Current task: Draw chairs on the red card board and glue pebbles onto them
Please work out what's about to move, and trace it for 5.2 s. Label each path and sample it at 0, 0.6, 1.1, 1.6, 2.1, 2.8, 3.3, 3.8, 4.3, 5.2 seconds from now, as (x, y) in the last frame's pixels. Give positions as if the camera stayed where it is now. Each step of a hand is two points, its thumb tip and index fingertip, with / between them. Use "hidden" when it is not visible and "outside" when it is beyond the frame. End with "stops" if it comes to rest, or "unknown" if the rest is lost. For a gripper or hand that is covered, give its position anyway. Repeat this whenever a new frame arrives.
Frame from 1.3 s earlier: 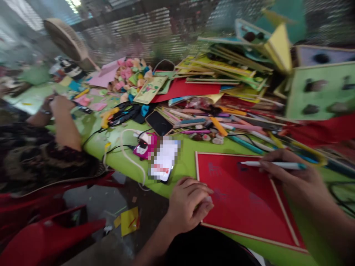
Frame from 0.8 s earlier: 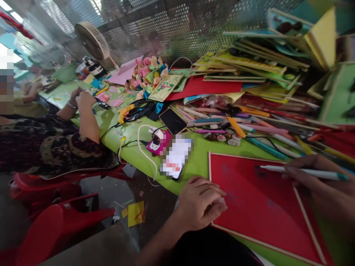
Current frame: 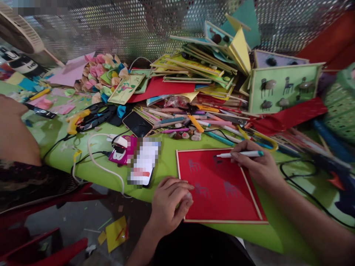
white marker with teal end: (240, 154) (247, 152) (251, 158) (244, 169) (228, 171) stops
left hand: (190, 198)/(191, 198) (191, 201)/(192, 201) (193, 209)/(195, 206) (196, 205)/(196, 204) (195, 202)/(196, 200) stops
right hand: (230, 152)/(234, 155) (238, 149)/(240, 150) (249, 157)/(246, 153) (240, 169)/(237, 163) (220, 171)/(224, 169) stops

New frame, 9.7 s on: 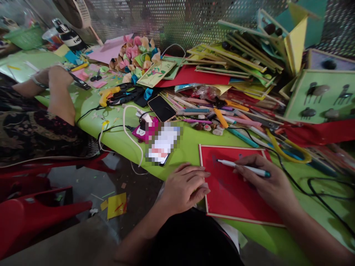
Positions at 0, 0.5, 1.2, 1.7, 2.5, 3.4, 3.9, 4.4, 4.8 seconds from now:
white marker with teal end: (243, 168) (245, 168) (248, 168) (248, 167) (246, 167) (245, 167) (250, 166) (245, 167) (252, 167)
right hand: (234, 165)/(238, 166) (234, 165)/(239, 167) (238, 165)/(242, 167) (239, 163)/(243, 167) (238, 164)/(241, 166) (236, 166)/(239, 166) (241, 165)/(243, 164) (237, 165)/(240, 166) (244, 163)/(247, 164)

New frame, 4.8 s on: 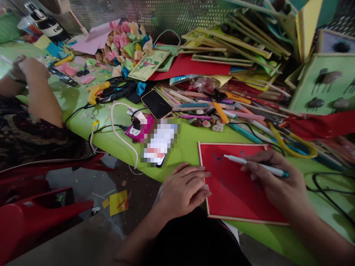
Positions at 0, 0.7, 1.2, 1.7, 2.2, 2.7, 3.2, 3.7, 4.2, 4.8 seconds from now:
white marker with teal end: (255, 165) (244, 181) (247, 167) (246, 167) (245, 169) (246, 167) stops
right hand: (246, 162)/(249, 162) (236, 181)/(237, 182) (239, 163)/(242, 166) (237, 164)/(240, 165) (235, 166)/(238, 167) (237, 164)/(239, 165) (236, 164)/(239, 167) (237, 164)/(240, 166) (236, 165)/(239, 167) (238, 163)/(241, 165)

